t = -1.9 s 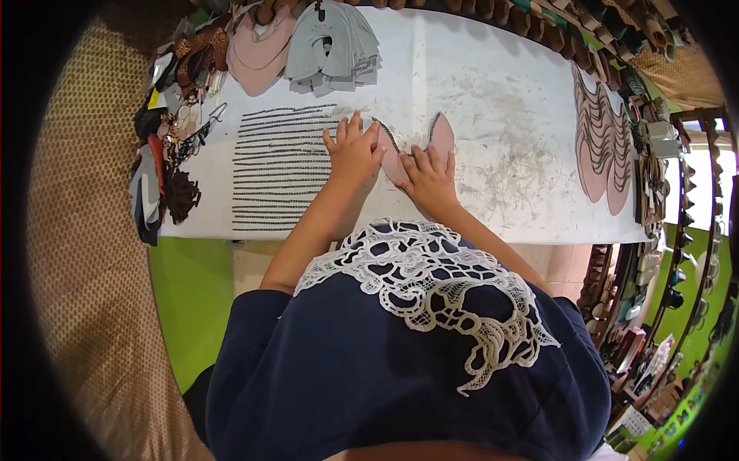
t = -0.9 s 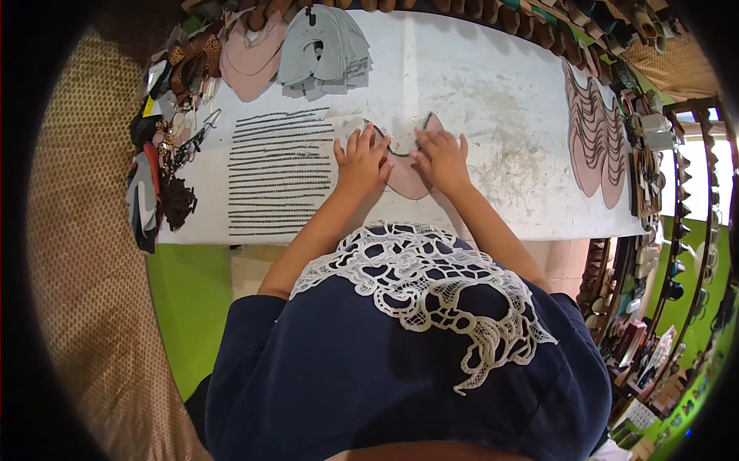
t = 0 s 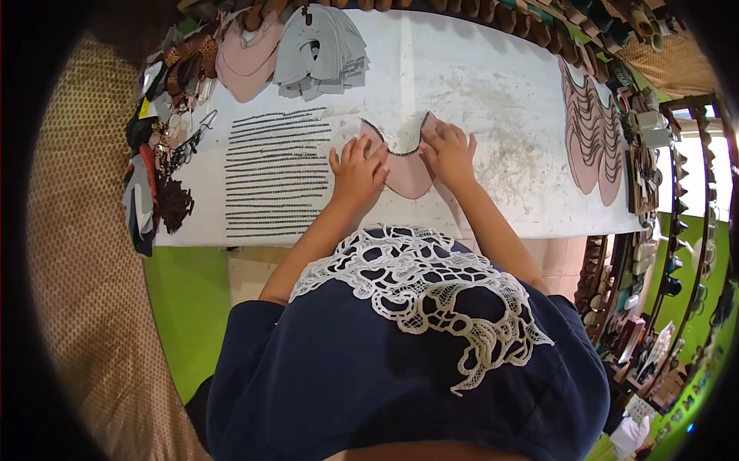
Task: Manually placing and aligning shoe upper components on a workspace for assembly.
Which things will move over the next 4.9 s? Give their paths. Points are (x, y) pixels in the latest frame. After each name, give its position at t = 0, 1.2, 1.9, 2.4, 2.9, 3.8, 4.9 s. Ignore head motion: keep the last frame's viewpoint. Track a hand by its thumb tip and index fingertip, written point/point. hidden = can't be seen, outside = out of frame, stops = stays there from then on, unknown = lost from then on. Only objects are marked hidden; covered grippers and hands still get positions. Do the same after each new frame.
pink shoe upper with beaded trim: (406, 175) (408, 174) (548, 197) (582, 200) (572, 187) (582, 194) (565, 186)
left hand: (385, 171)/(385, 149) (371, 154)/(362, 159) (524, 175)/(513, 176) (567, 179)/(559, 175) (556, 166)/(549, 165) (567, 175)/(562, 172) unknown
right hand: (420, 150)/(424, 133) (438, 147)/(445, 143) (563, 189)/(563, 187) (595, 196)/(596, 197) (585, 181)/(586, 179) (596, 187)/(596, 188) (586, 178)/(586, 177)

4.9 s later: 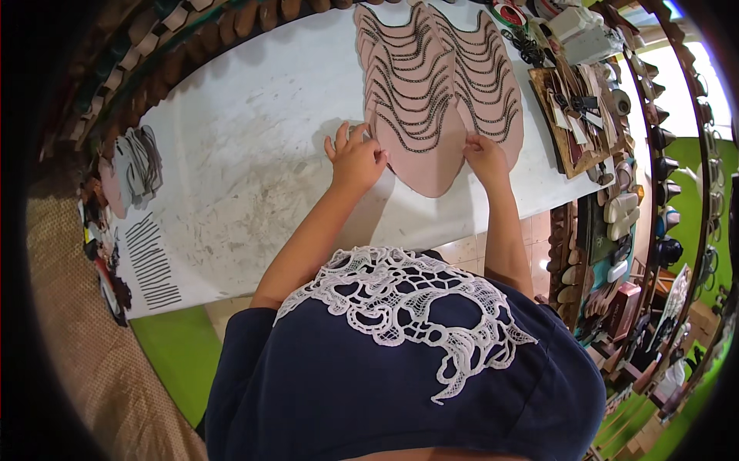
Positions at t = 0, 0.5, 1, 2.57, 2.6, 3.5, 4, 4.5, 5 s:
pink shoe upper with beaded trim: (426, 172) (448, 178) (496, 177) (499, 171) stops
right hand: (465, 146)/(470, 144) (485, 153)/(489, 156) (525, 158)/(529, 164) (290, 214)/(283, 204) (278, 219)/(271, 209) (201, 248)/(194, 232) (201, 241)/(196, 231) (141, 208)/(140, 204) (132, 180)/(132, 175)

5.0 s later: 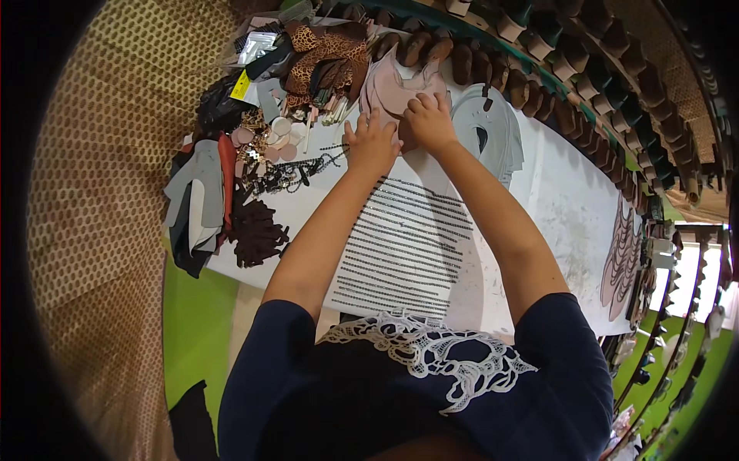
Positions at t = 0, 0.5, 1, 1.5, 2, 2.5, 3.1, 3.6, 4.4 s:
plain pink shoe upper: (401, 98) (409, 84) (449, 38) (525, 146) (531, 270) (527, 269) (537, 256) (533, 250) (528, 247)
left hand: (399, 144)/(391, 125) (400, 122)/(392, 106) (399, 128)/(390, 107) (456, 161)/(460, 150) (471, 271)/(473, 269) (468, 268)/(464, 258) (491, 252)/(483, 236) (474, 241)/(464, 238) (360, 185)/(357, 178)
right hand: (411, 119)/(410, 113) (432, 78)/(430, 76) (479, 37)/(477, 31) (547, 137)/(549, 130) (538, 267)/(537, 262) (516, 261)/(521, 258) (531, 231)/(539, 219) (526, 226)/(527, 224) (459, 209)/(458, 204)

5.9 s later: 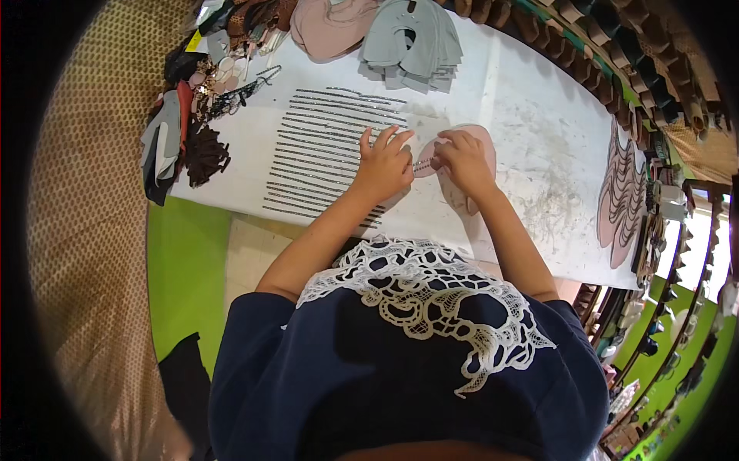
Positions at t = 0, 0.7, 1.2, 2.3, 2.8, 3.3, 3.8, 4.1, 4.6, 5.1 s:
left hand: (406, 166)/(405, 163) (412, 181)/(410, 180) (409, 182)/(407, 182) (418, 201)/(419, 178) (424, 206)/(417, 177) (432, 204)/(424, 175) (435, 204)/(433, 173) (435, 203)/(434, 173) (426, 208)/(423, 176) (421, 208)/(415, 177)
right hand: (441, 159)/(438, 150) (441, 174)/(442, 166) (439, 176)/(441, 170) (441, 177)/(440, 170) (444, 172)/(439, 167) (446, 172)/(440, 169) (446, 170)/(443, 165) (445, 171)/(442, 165) (447, 178)/(445, 170) (447, 184)/(444, 169)

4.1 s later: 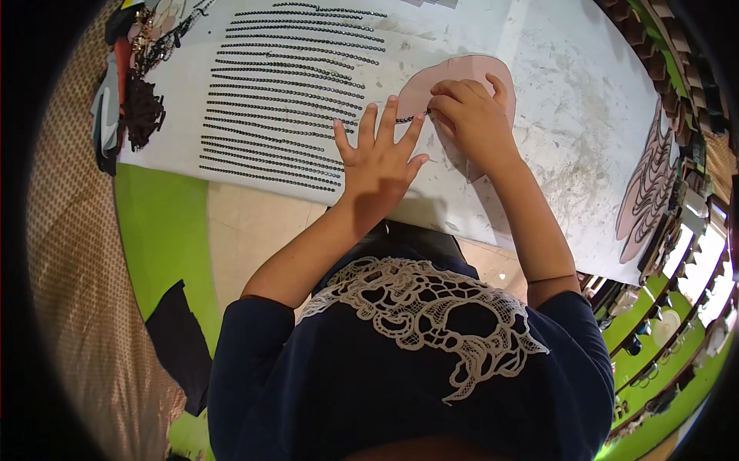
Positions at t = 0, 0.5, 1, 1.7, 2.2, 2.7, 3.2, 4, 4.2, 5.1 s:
short dark beaded strip: (421, 115) (422, 116) (424, 116) (418, 119) hidden hidden hidden (375, 36) stops
long dark beaded strip: (329, 9) (329, 9) (329, 9) (329, 9) (329, 9) (309, 9) (307, 5) (428, 117) (441, 117) (448, 99)
left hand: (422, 157)/(423, 116) (408, 162)/(406, 120) (403, 162)/(396, 120) (398, 168)/(396, 119) (304, 79)/(295, 41) (285, 11)/(283, 10) (289, 9)/(284, 8) (403, 127)/(396, 119) (419, 128)/(412, 121) (429, 114)/(422, 113)
right hand: (439, 114)/(436, 106) (441, 125)/(438, 114) (440, 134)/(438, 112) (432, 130)/(432, 118) (385, 82)/(385, 76) (335, 19)/(334, 15) (329, 11)/(333, 8) (452, 119)/(454, 109) (465, 119)/(469, 110) (469, 98)/(470, 89)

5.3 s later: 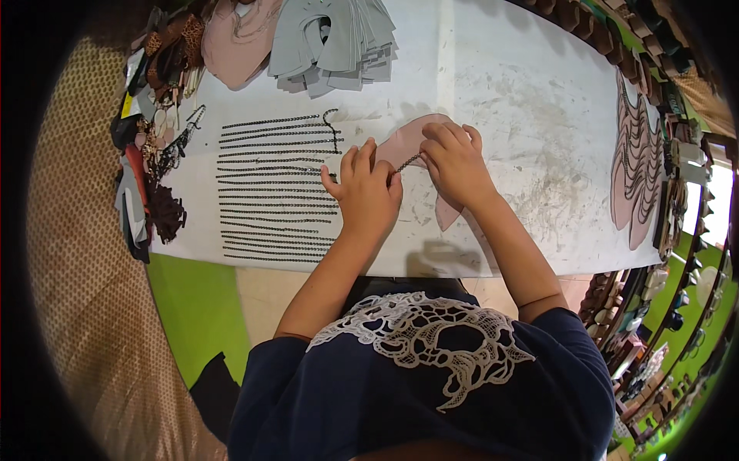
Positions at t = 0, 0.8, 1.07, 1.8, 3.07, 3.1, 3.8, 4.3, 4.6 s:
left hand: (393, 178)/(388, 176) (396, 194)/(395, 179) (395, 194)/(393, 175) (402, 193)/(404, 172) (410, 188)/(411, 164) (410, 189)/(412, 164) (414, 195)/(415, 166) (412, 196)/(412, 165) (394, 190)/(389, 156)
right hand: (428, 156)/(426, 149) (429, 160)/(429, 157) (428, 162)/(428, 159) (429, 165)/(429, 163) (430, 170)/(429, 166) (429, 170)/(429, 166) (435, 176)/(435, 171) (444, 183)/(441, 166) (433, 190)/(434, 167)

